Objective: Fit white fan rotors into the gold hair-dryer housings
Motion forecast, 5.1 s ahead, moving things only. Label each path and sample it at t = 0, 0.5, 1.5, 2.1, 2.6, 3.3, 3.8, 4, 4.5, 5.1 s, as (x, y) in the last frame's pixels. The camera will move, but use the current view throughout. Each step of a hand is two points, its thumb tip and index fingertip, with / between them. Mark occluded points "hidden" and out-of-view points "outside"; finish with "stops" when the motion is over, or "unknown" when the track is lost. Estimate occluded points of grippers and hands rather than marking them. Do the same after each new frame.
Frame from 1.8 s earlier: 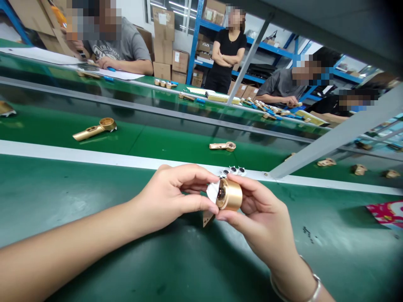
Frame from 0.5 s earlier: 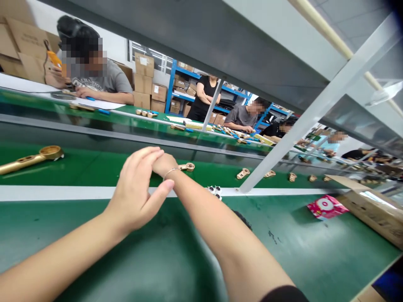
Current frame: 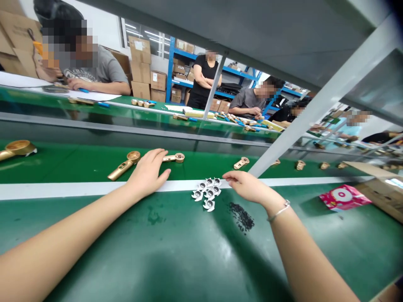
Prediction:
gold hair-dryer housing: (173, 158) (174, 154) (220, 168) (222, 170) (220, 177) (236, 174) (245, 181) (244, 181) (232, 178) (227, 177)
white fan rotor: (217, 181) (217, 179) (222, 178) (224, 179) (222, 188) (224, 186) (223, 199) (223, 199) (233, 191) (241, 193)
left hand: (169, 170)/(169, 154) (168, 158)/(170, 152) (210, 171)/(212, 164) (211, 178)/(216, 165) (210, 187)/(220, 172) (219, 183)/(214, 210) unknown
right hand: (229, 181)/(221, 178) (219, 185)/(213, 175) (214, 186)/(218, 179) (214, 188)/(227, 174) (217, 192)/(219, 176) (223, 182)/(215, 172) (210, 213)/(217, 180) (213, 220)/(215, 181) (228, 207)/(223, 177) (223, 201)/(239, 186)

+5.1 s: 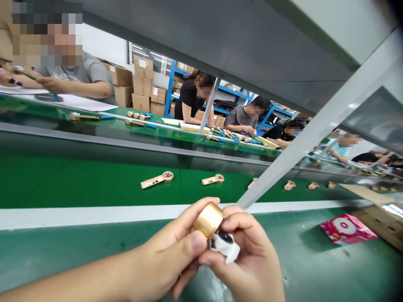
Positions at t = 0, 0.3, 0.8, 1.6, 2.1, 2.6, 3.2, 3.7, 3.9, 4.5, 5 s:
gold hair-dryer housing: hidden hidden hidden hidden hidden (3, 170) outside stops
gold hair-dryer housing: (157, 179) (157, 179) (157, 179) (157, 179) (157, 179) (157, 179) (141, 194) (177, 242) (179, 244) (181, 245) (137, 180)
white fan rotor: (225, 246) (219, 232) (222, 233) (208, 239) (204, 274) (106, 231) (18, 192) stops
white fan rotor: hidden hidden hidden hidden (191, 229) (202, 223) (190, 234) (186, 248) (187, 249) (190, 255) (142, 175)
left hand: (203, 228)/(215, 206) (201, 223)/(212, 201) (207, 230)/(215, 195) (204, 240)/(216, 198) (203, 244)/(215, 277) (42, 165)/(27, 162) (136, 203)/(126, 200) (164, 246)/(165, 243) (165, 246)/(165, 244) (150, 253)/(154, 252) (127, 189)/(114, 198)
right hand: (201, 257)/(225, 231) (203, 247)/(220, 222) (212, 243)/(221, 218) (218, 232)/(219, 196) (227, 236)/(202, 217) (211, 223)/(205, 222) (196, 230)/(196, 233) (192, 242)/(198, 241) (192, 245)/(199, 245) (191, 240)/(201, 236) (209, 210)/(207, 215)

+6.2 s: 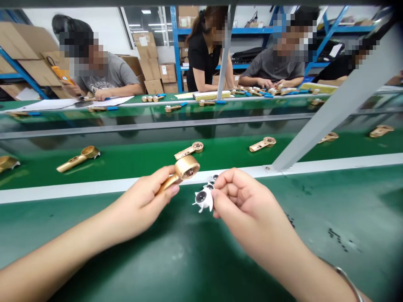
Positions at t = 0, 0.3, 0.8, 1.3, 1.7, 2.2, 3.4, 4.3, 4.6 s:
gold hair-dryer housing: (181, 172) (192, 184) (196, 189) (196, 194) (195, 199) (192, 200) (63, 160) stops
gold hair-dryer housing: (189, 150) (189, 150) (189, 150) (189, 150) (189, 150) (189, 150) (130, 152) (179, 199) (181, 202)
white fan rotor: (203, 199) (206, 196) (210, 200) (209, 204) (207, 207) (204, 206) (34, 160) stops
white fan rotor: (215, 178) (215, 178) (215, 178) (215, 178) (215, 178) (215, 178) (215, 177) (193, 207) (193, 213)
left hand: (179, 185)/(182, 178) (185, 197)/(190, 195) (179, 202)/(195, 182) (174, 206)/(194, 180) (180, 214)/(191, 192) (181, 220)/(190, 197) (134, 160)/(132, 155) (184, 207)/(181, 210) (179, 215)/(177, 213)
right hand: (213, 195)/(217, 196) (214, 194)/(220, 194) (215, 195)/(223, 192) (213, 197)/(220, 183) (214, 201)/(222, 184) (209, 201)/(218, 186) (223, 176)/(222, 183) (204, 203)/(205, 194) (202, 203)/(208, 193)

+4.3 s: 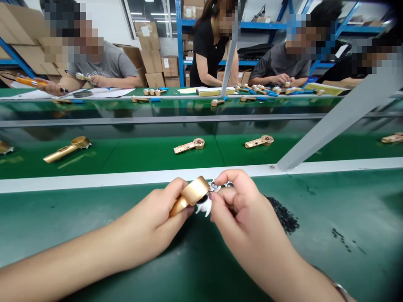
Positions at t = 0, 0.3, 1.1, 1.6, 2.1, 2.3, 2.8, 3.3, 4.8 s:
gold hair-dryer housing: (191, 195) (192, 198) (139, 138) (42, 143) stops
gold hair-dryer housing: (190, 146) (190, 146) (190, 146) (190, 146) (148, 151) (174, 167) (186, 197) (195, 206) (106, 145)
gold hair-dryer housing: (259, 142) (259, 142) (259, 142) (259, 142) (259, 142) (259, 142) (259, 142) (259, 142) (215, 151)
white fan rotor: (204, 204) (204, 210) (146, 138) (57, 142) stops
white fan rotor: (230, 186) (230, 186) (230, 186) (230, 186) (218, 192) (203, 206) (208, 207) (212, 214) (121, 139)
white fan rotor: (230, 203) (230, 203) (230, 203) (230, 203) (230, 203) hidden hidden hidden (236, 175)
left hand: (191, 203)/(187, 206) (185, 211)/(183, 209) (149, 150)/(139, 153) (155, 152)/(151, 138) (158, 162)/(154, 165) (179, 178)/(174, 186) (187, 204)/(180, 213) (179, 212)/(183, 218) (211, 164)/(211, 161)
right hand: (212, 199)/(213, 190) (211, 199)/(217, 189) (243, 176)/(238, 173) (239, 183)/(238, 189) (226, 187)/(225, 187) (215, 198)/(218, 187) (218, 199)/(224, 186) (216, 203)/(220, 185) (243, 174)/(247, 163)

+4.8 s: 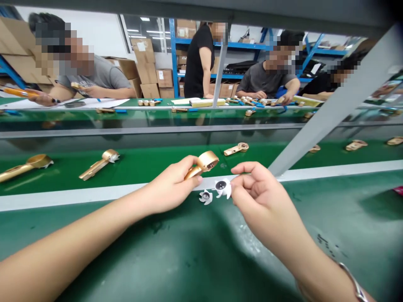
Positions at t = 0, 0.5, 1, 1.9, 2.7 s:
gold hair-dryer housing: (203, 164) (215, 179) (218, 179) (149, 159) (149, 159)
gold hair-dryer housing: (236, 149) (236, 149) (236, 149) (236, 149) (249, 150)
white fan rotor: (222, 188) (224, 189) (228, 189) hidden (158, 158)
white fan rotor: (205, 197) (205, 197) (205, 197) (206, 198) (254, 162)
left hand: (201, 176)/(201, 173) (207, 191)/(211, 184) (204, 194)/(207, 185) (198, 157)/(190, 139) (237, 158)/(232, 165)
right hand: (230, 185)/(233, 175) (232, 188)/(235, 173) (234, 185)/(238, 169) (215, 196)/(209, 199) (262, 159)/(265, 157)

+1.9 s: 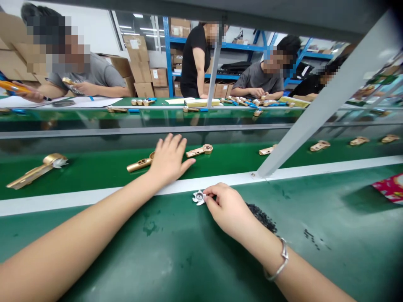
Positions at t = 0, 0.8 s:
gold hair-dryer housing: (200, 151) (237, 152)
white fan rotor: (200, 198) (246, 162)
left hand: (191, 158)/(183, 140) (229, 159)/(224, 165)
right hand: (208, 197)/(202, 199) (252, 160)/(255, 158)

